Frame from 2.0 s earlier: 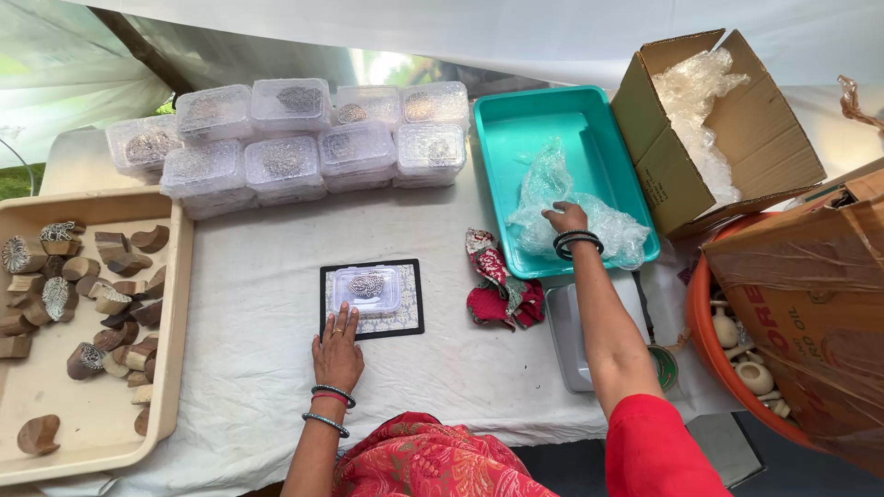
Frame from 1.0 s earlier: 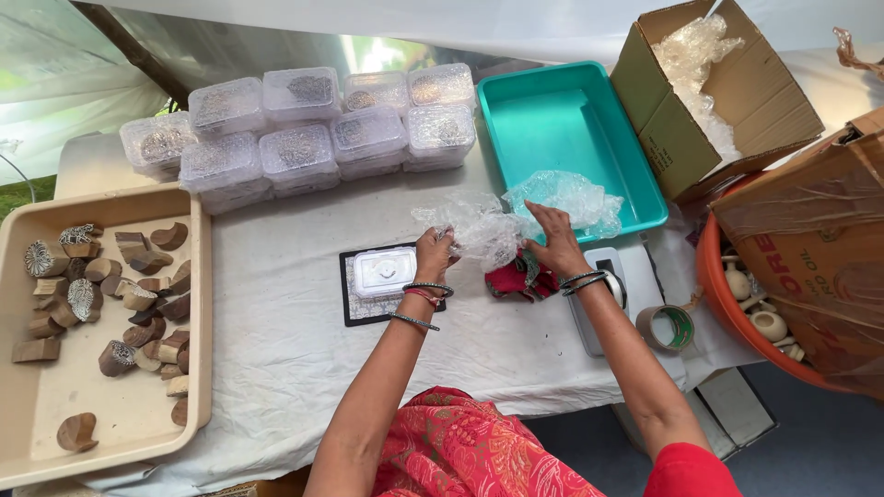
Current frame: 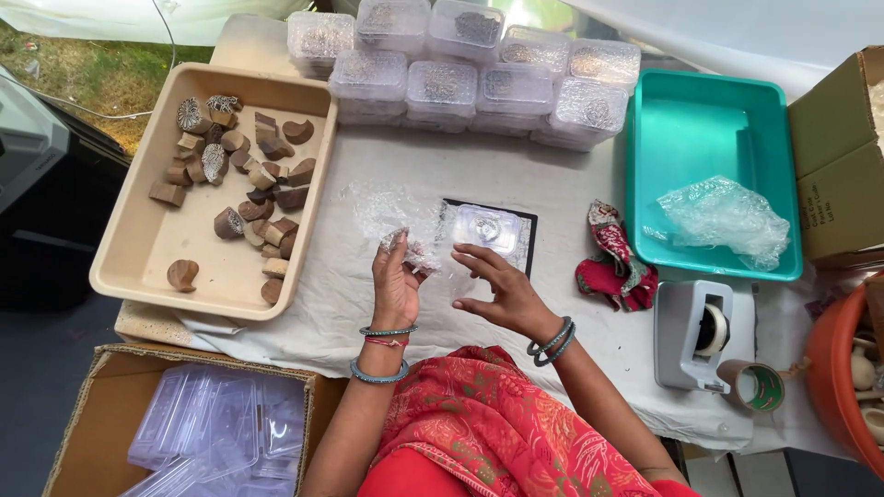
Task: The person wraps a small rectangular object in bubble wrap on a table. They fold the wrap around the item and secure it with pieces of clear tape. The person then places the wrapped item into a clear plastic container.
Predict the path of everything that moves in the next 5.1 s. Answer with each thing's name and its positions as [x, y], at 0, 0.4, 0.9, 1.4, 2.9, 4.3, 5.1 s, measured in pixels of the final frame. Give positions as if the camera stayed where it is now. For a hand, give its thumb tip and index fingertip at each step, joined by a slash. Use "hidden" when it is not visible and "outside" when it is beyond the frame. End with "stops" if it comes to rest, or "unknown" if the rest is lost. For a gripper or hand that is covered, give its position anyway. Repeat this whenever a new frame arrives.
bubble wrap sheet: [407, 232] [409, 258] [451, 273] [451, 250] [488, 243] [503, 241] [489, 249]
left hand: [399, 239]/[404, 232] [361, 234]/[370, 228] [372, 230]/[381, 224] [407, 223]/[424, 214] [460, 261]/[465, 259] [440, 242]/[450, 243] [466, 256]/[466, 250]
right hand: [456, 300]/[455, 251] [452, 306]/[459, 281] [557, 269]/[546, 247] [460, 276]/[458, 270] [551, 225]/[580, 205] [497, 230]/[504, 201] [506, 231]/[502, 202]

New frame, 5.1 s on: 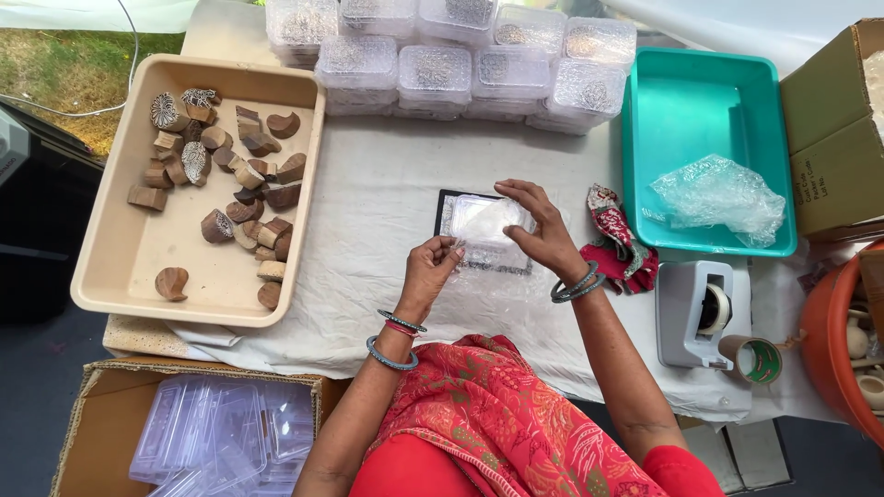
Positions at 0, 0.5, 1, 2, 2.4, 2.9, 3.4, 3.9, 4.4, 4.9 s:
bubble wrap sheet: [486, 242] [489, 243] [501, 256] [471, 237] [464, 232] [467, 232] [472, 246] [475, 250] [472, 241] [464, 241]
left hand: [463, 249]/[461, 242] [470, 262]/[463, 246] [473, 264]/[469, 255] [429, 252]/[408, 229] [431, 265]/[399, 236] [429, 280]/[407, 238] [426, 273]/[410, 233] [424, 266]/[416, 224] [427, 255]/[415, 219] [407, 272]/[405, 246]
right hand: [504, 223]/[498, 194] [492, 220]/[498, 214] [512, 208]/[514, 214] [504, 276]/[516, 243] [470, 287]/[474, 260] [489, 278]/[491, 265] [467, 318]/[464, 309] [524, 235]/[543, 222] [535, 228]/[537, 206] [455, 250]/[474, 209]

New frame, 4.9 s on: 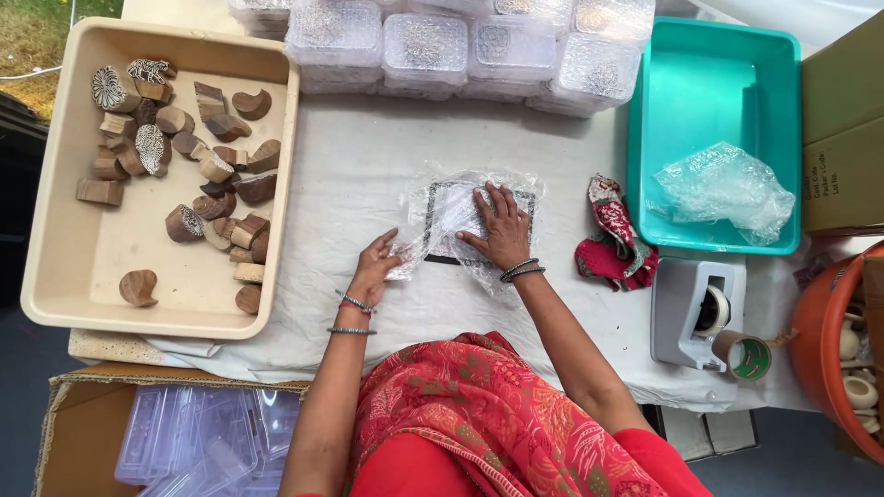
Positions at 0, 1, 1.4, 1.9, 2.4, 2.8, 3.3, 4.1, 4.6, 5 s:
left hand: [403, 259]/[398, 229] [413, 142]/[410, 147] [431, 172]/[433, 149] [463, 230]/[470, 197] [458, 267]/[470, 200] [456, 275]/[472, 202] [470, 266]/[469, 196] [457, 259]/[473, 200] [463, 250]/[474, 200] [461, 248]/[473, 198]
right hand: [455, 238]/[474, 191] [456, 239]/[474, 191] [459, 236]/[474, 190] [502, 255]/[510, 236] [474, 344]/[469, 328] [528, 257]/[531, 248] [518, 292]/[509, 273] [468, 308]/[467, 270] [501, 199]/[502, 179] [481, 174]/[492, 171]

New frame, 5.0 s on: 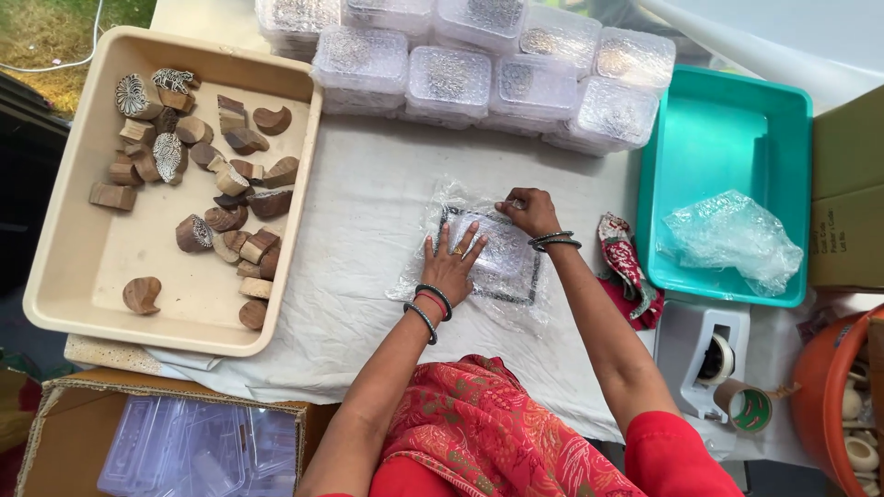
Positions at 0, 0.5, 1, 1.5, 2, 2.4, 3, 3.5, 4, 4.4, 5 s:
left hand: [468, 280]/[485, 232] [469, 279]/[487, 233] [467, 278]/[487, 233] [465, 269]/[446, 221] [473, 270]/[492, 214] [464, 275]/[485, 209] [431, 212]/[430, 228] [449, 304]/[444, 297] [447, 288]/[458, 293] [456, 276]/[465, 284] [474, 285]/[482, 267]
right hand: [494, 208]/[505, 205] [479, 187]/[490, 186] [524, 173]/[533, 160] [542, 249]/[548, 232] [500, 282]/[507, 227] [496, 291]/[516, 228] [558, 246]/[548, 257] [493, 338]/[499, 323] [495, 302]/[485, 305] [503, 291]/[499, 294] [511, 317]/[529, 288]

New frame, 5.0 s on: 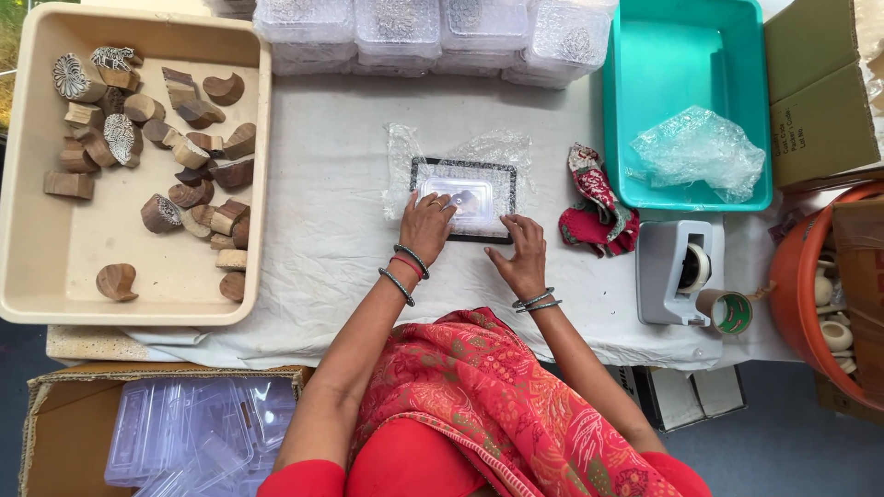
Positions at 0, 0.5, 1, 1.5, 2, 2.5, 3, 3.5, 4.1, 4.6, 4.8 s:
left hand: [449, 227]/[454, 208] [448, 217]/[446, 208] [405, 157]/[409, 151] [443, 250]/[445, 216] [462, 257]/[459, 217] [459, 251]/[458, 215] [455, 249]/[461, 213] [453, 249]/[459, 213] [447, 248]/[454, 221] stops
right hand: [488, 251]/[502, 219] [497, 191]/[501, 178] [454, 248]/[447, 218] [456, 248]/[450, 216] [478, 183]/[473, 170] [456, 159]/[474, 155] [467, 176]/[465, 161] [461, 206]/[457, 197] [464, 243]/[454, 224] [512, 213]/[504, 208] [525, 236]/[514, 229]

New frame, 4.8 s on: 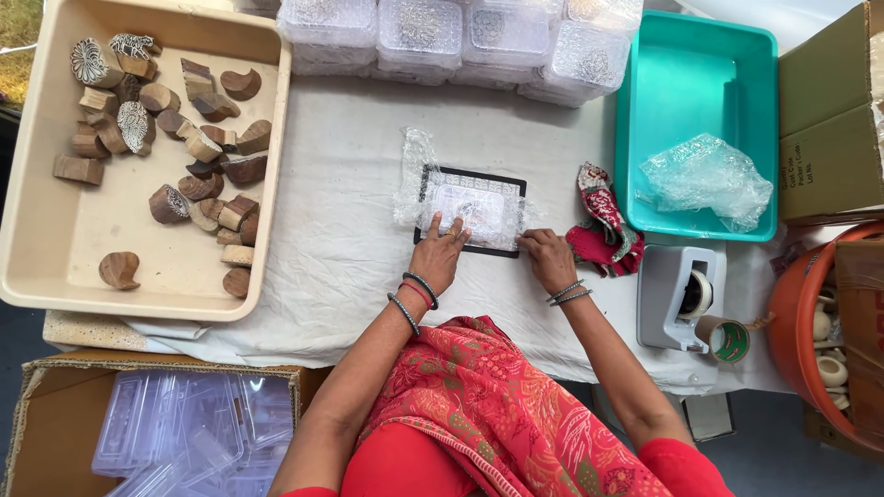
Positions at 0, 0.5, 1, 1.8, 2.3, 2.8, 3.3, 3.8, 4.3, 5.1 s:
left hand: [447, 253]/[468, 228] [449, 254]/[469, 227] [456, 253]/[469, 227] [453, 253]/[470, 226] [449, 252]/[466, 232] [445, 262]/[467, 233] [451, 257]/[463, 236] [455, 219]/[462, 204] [456, 215]/[456, 215] [452, 217]/[455, 216]
right hand: [531, 251]/[522, 242] [485, 242]/[479, 217] [432, 149]/[443, 141] [466, 195]/[458, 187] [471, 231]/[461, 215] [481, 230]/[472, 213] [471, 223]/[482, 206] [493, 217]/[493, 201] [483, 210]/[483, 209] [472, 216]/[481, 216]

